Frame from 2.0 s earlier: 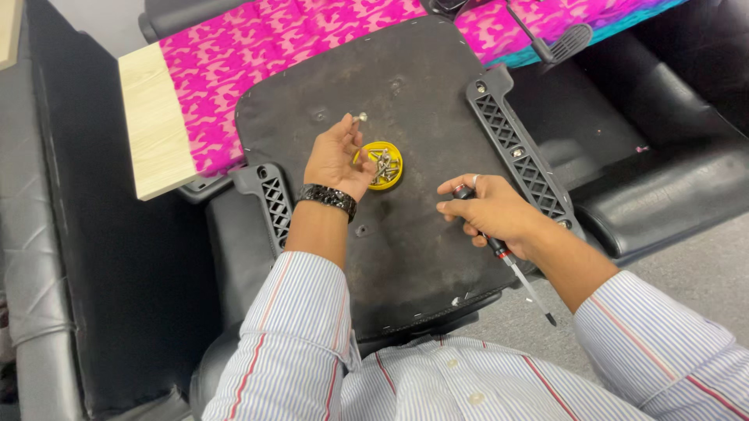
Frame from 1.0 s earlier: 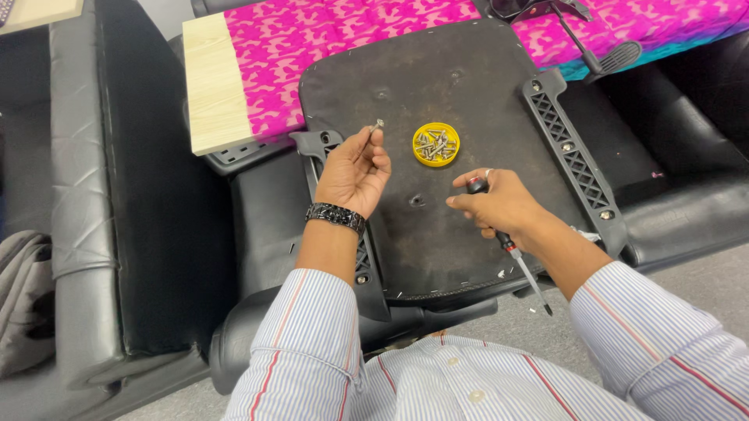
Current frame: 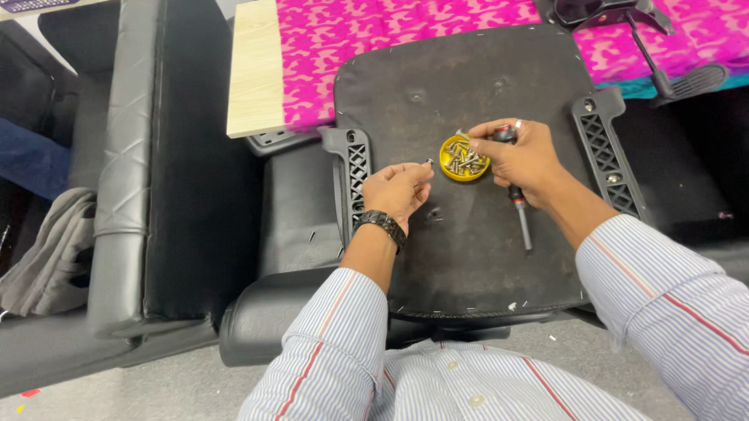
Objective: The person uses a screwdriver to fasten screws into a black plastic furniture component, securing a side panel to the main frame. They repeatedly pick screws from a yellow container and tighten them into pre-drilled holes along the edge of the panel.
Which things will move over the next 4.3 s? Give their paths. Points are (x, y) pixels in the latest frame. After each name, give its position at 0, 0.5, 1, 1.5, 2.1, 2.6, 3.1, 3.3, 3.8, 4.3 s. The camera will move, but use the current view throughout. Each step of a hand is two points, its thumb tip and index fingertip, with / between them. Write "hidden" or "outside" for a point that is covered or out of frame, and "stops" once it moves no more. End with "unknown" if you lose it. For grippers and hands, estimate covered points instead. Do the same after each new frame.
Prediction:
red and black screwdriver: (515, 191) (549, 204) (502, 212) (429, 241) (426, 258) (438, 255) (437, 250) (429, 244) (379, 166) (351, 163)
silver screw: (463, 136) (511, 124) (470, 133) (391, 154) hidden hidden hidden hidden (363, 213) (351, 213)
left hand: (428, 162)/(423, 167) (513, 137)/(508, 120) (473, 145)/(470, 130) (388, 167)/(387, 152) (355, 211)/(358, 200) (360, 219)/(362, 206) stops
right hand: (474, 143)/(473, 140) (527, 135)/(516, 134) (483, 141)/(473, 136) (409, 165)/(402, 162) (434, 225)/(439, 209) (441, 220)/(446, 204) (440, 216)/(446, 200) (435, 213)/(442, 197) (384, 151)/(417, 97) (349, 166)/(362, 115)

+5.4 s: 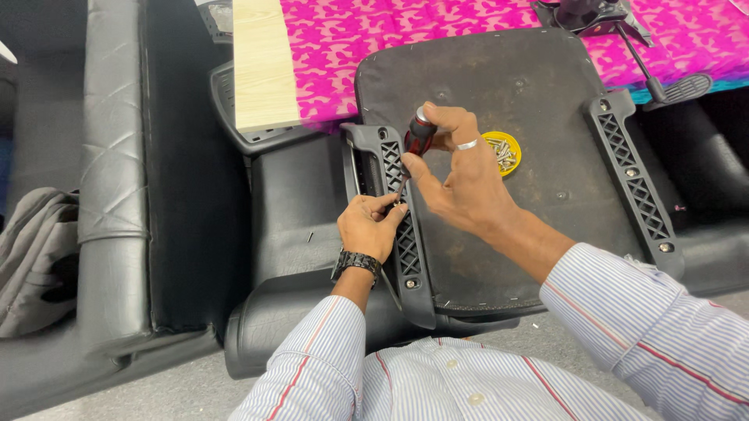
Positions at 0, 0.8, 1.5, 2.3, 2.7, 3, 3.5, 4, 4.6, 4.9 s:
red and black screwdriver: (412, 152) (395, 168) (397, 158) (396, 159) (392, 154) (391, 157) (386, 151) (390, 154) (399, 157) (397, 157)
right hand: (408, 158)/(428, 109) (389, 170)/(399, 130) (381, 161)/(396, 115) (380, 159)/(390, 115) (374, 155)/(386, 112) (374, 157)/(386, 115) (372, 151)/(381, 109) (379, 162)/(382, 117) (384, 161)/(399, 119) (380, 162)/(397, 122)

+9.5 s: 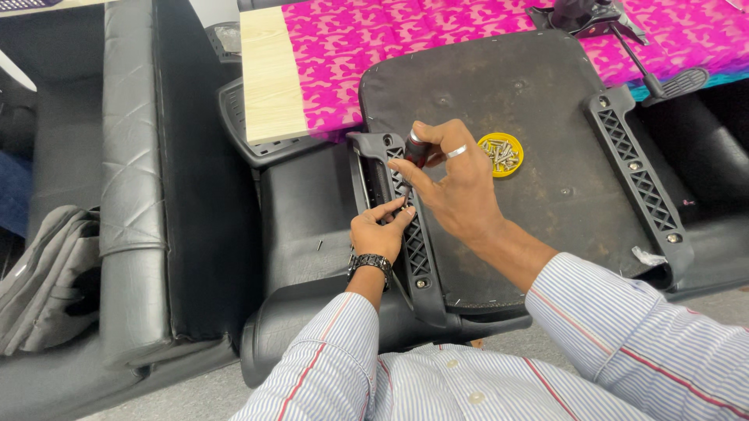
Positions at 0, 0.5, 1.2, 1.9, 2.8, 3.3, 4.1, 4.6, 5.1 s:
red and black screwdriver: (413, 163) (413, 158) (406, 159) (405, 162) (398, 167) (409, 161) (404, 170) (402, 169) (397, 170)
right hand: (397, 162)/(418, 129) (403, 158)/(418, 124) (391, 160)/(405, 128) (389, 163)/(402, 129) (382, 171)/(392, 141) (397, 166)/(403, 126) (384, 174)/(396, 136) (384, 175)/(392, 137) (382, 176)/(387, 142)

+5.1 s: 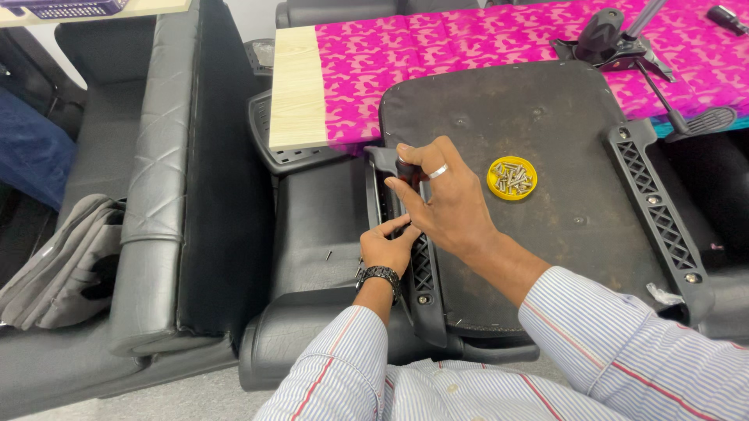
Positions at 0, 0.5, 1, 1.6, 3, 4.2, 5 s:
red and black screwdriver: (408, 178) (408, 176) (409, 177) (412, 175) (407, 180) (424, 165) (424, 165)
left hand: (421, 225)/(412, 217) (419, 226)/(412, 215) (418, 223)/(411, 212) (420, 219)/(406, 211) (418, 216)/(408, 215) (432, 223)/(378, 206) (443, 229)/(388, 210)
right hand: (393, 183)/(400, 150) (397, 179)/(402, 144) (395, 176)/(403, 144) (397, 176)/(408, 144) (394, 177)/(400, 153) (414, 169)/(426, 131) (413, 167)/(425, 130)

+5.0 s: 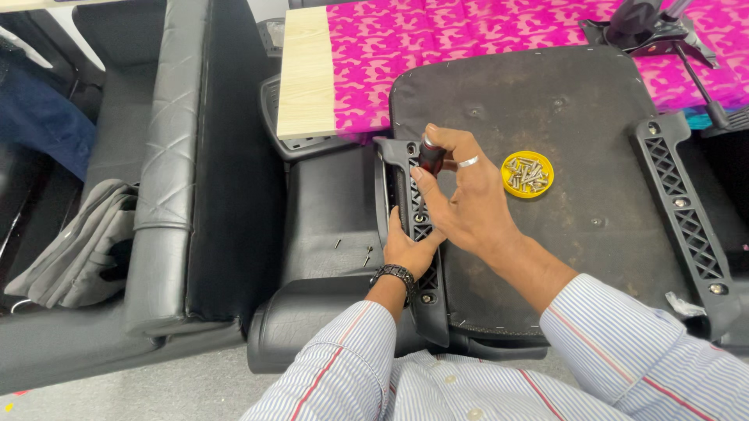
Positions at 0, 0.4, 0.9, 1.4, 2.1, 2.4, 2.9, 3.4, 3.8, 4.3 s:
left hand: (450, 231)/(394, 208) (449, 228)/(393, 207) (448, 229)/(395, 209) (449, 230)/(393, 210) (447, 230)/(394, 210) (446, 231)/(396, 208) (442, 236)/(411, 213) (446, 236)/(398, 215) (447, 236)/(420, 218) (451, 236)/(407, 216)

